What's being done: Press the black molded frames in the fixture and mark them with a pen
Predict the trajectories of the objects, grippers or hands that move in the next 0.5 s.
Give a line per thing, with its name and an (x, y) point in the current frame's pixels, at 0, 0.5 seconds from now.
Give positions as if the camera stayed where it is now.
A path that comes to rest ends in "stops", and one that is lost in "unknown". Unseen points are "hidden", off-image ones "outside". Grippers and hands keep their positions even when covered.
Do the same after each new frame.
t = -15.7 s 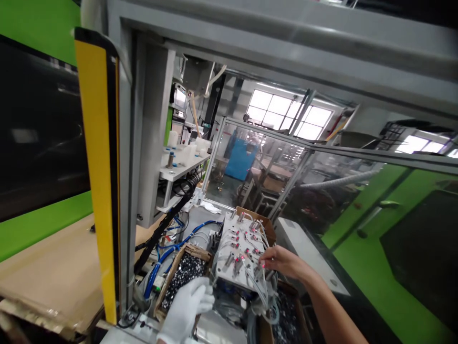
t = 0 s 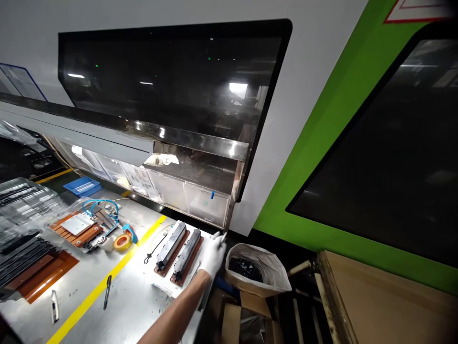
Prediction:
black marker pen: (223, 236) (199, 271)

